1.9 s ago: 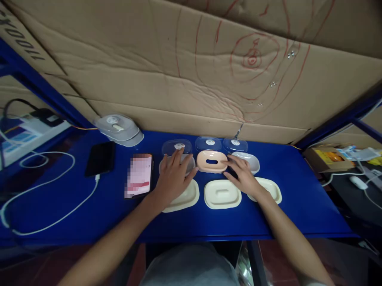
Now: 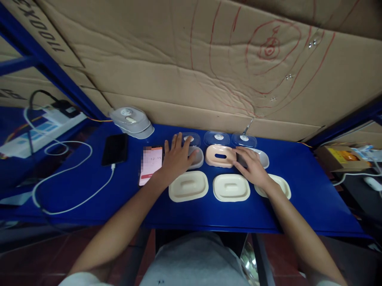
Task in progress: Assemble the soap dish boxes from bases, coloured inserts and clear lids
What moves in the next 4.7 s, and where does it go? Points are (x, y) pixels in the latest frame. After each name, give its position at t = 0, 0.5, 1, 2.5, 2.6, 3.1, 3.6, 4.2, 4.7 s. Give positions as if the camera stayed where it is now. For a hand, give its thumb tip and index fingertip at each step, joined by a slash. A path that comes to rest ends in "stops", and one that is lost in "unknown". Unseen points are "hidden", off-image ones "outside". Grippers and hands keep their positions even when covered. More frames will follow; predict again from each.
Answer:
cream soap dish base: (189, 187) (189, 187) (189, 187) (189, 187) (189, 187) (195, 180) (195, 178) (190, 179) (200, 183)
cream soap dish base: (231, 188) (231, 188) (231, 188) (231, 188) (231, 188) (231, 188) (227, 188) (224, 189) (224, 177)
cream soap dish base: (276, 187) (276, 187) (276, 187) (276, 187) (276, 187) (261, 178) (257, 172) (256, 175) (256, 175)
left hand: (195, 152)/(190, 139) (195, 154)/(194, 142) (199, 166)/(192, 152) (194, 184)/(198, 155) (192, 184)/(197, 155) (199, 181)/(202, 168) (205, 189)/(206, 179) (190, 179)/(192, 165) (198, 188)/(202, 173)
right hand: (233, 163)/(231, 151) (225, 165)/(220, 158) (244, 153)/(243, 145) (263, 165)/(263, 166) (254, 177)/(256, 176) (245, 181)/(241, 169) (241, 182)/(241, 177) (225, 189)/(220, 177) (223, 192)/(218, 166)

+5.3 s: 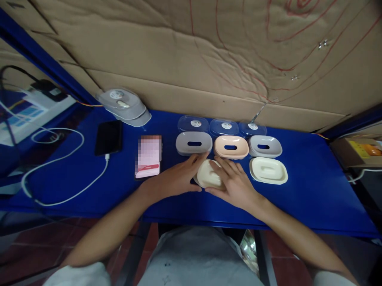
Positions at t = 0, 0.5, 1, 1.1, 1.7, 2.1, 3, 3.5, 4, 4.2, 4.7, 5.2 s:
cream soap dish base: (199, 176) (203, 174) (200, 174) (197, 174) (191, 145) (196, 147) (183, 137) (163, 121) hidden hidden hidden hidden
cream soap dish base: (211, 175) (225, 173) (229, 177) stops
grey slotted insert: (194, 144) (194, 144) (194, 144) (194, 144) (205, 125) (192, 133) (183, 125) (181, 121) (171, 124) (153, 115) (173, 124) (192, 142)
clear lid with sticker: (193, 125) (193, 125) (193, 125) (193, 125) (193, 125) (193, 125) (193, 125) (193, 125) (193, 125) (194, 123) (201, 130) (204, 136)
left hand: (202, 190)/(210, 153) (202, 184)/(210, 161) (185, 189)/(194, 162) (185, 189)/(193, 164) (187, 160)/(186, 127) (186, 142)/(182, 116) (184, 140)/(182, 118) (156, 117)/(164, 114) (153, 115)/(166, 116) (132, 104)/(150, 109) (159, 115)/(169, 116) (196, 150)/(193, 127)
right hand: (206, 190)/(208, 163) (224, 189)/(219, 164) (224, 164)/(217, 152) (213, 157)/(204, 146) (219, 132)/(217, 129) (205, 148)/(200, 136) (193, 147)/(197, 133) (193, 147)/(193, 131) (196, 133)/(186, 118) (195, 130)/(190, 121) (194, 141)/(194, 121) (204, 150)/(207, 128)

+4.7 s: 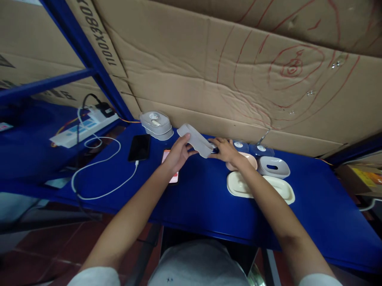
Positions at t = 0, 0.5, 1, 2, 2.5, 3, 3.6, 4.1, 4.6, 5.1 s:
cream soap dish base: (241, 185) (241, 185) (241, 185) (241, 185) (241, 185) (241, 185) (241, 185) (241, 185) (241, 185) (233, 173)
grey slotted insert: (196, 140) (211, 155) (218, 162) (218, 163) (218, 163) (208, 152) stops
peach slotted insert: (248, 162) (248, 162) (248, 162) (248, 162) (248, 162) (248, 162) (248, 162) (248, 162) (243, 157) (239, 156)
clear lid with sticker: (214, 146) (220, 151) (230, 163) (231, 164) (227, 164) (209, 148) stops
left hand: (190, 133)/(193, 134) (215, 161)/(212, 143) (223, 176)/(223, 150) (222, 181)/(221, 151) (222, 180)/(217, 147) (207, 160)/(199, 141) (208, 157)/(204, 140) (208, 158)/(202, 141) (224, 174)/(224, 154) (229, 185)/(227, 164)
right hand: (207, 155)/(208, 139) (220, 162)/(222, 145) (226, 177)/(231, 153) (226, 184)/(233, 154) (221, 182)/(228, 154) (243, 177)/(238, 167) (238, 177)/(234, 167) (239, 174)/(234, 163) (245, 163)/(240, 160) (248, 167)/(240, 162)

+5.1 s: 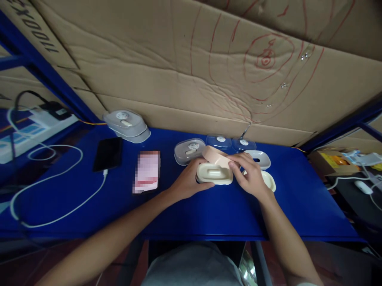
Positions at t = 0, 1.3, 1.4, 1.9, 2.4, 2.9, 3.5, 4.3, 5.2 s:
cream soap dish base: (215, 173) (214, 181) (213, 180) hidden hidden hidden hidden hidden hidden
cream soap dish base: (268, 182) (268, 182) (268, 182) (268, 182) (268, 182) (268, 182) (268, 182) (268, 182) (222, 189)
peach slotted insert: (216, 156) (216, 180) (216, 179) (216, 176) (214, 175) (213, 174) (213, 174) (220, 150) (221, 150)
clear lid with sticker: (219, 141) (222, 153) (225, 151) (216, 174) (215, 173) (214, 172) (214, 171) (220, 147) (222, 146)
left hand: (214, 185)/(210, 163) (210, 195)/(210, 165) (210, 193)/(209, 164) (211, 190)/(207, 161) (210, 189)/(206, 159) (211, 189)/(210, 158) (211, 185)/(209, 157) (197, 168)/(202, 159) (219, 188)/(223, 183)
right hand: (230, 165)/(223, 160) (218, 164)/(219, 145) (221, 162)/(224, 143) (214, 191)/(211, 166) (215, 189)/(214, 165) (216, 190)/(212, 167) (217, 188)/(215, 163) (223, 159)/(221, 143) (223, 208)/(215, 197)

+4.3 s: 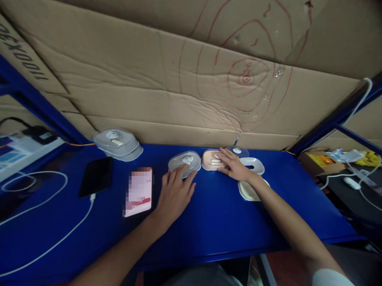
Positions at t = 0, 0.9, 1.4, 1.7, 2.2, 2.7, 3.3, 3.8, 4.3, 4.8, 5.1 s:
cream soap dish base: (252, 190) (219, 202) (207, 185) (209, 187) (200, 194) (210, 189) (210, 192) (210, 191) hidden hidden hidden
grey slotted insert: (251, 166) (251, 166) (246, 166) (226, 177) (210, 183) (210, 188) (210, 190) (210, 189) (209, 186) stops
clear lid with sticker: (238, 152) (238, 152) (238, 152) (238, 152) (238, 152) (237, 154) (241, 166) (233, 174) (211, 183) stops
left hand: (192, 182)/(197, 172) (216, 201)/(220, 194) (198, 180)/(201, 175) (201, 180)/(205, 176) (198, 176)/(207, 176) (201, 179)/(205, 178) (202, 180)/(206, 178) (202, 181)/(207, 177) (200, 178)/(206, 175) (199, 176)/(206, 173) (199, 176)/(205, 172)
right hand: (218, 169)/(214, 153) (222, 221)/(213, 211) (240, 177)/(238, 167) (225, 186)/(223, 174) (207, 202)/(201, 185) (235, 164)/(232, 152) (236, 175)/(240, 157) (230, 189)/(230, 160) (206, 201)/(212, 169) (210, 197)/(215, 167) (210, 199)/(215, 167)

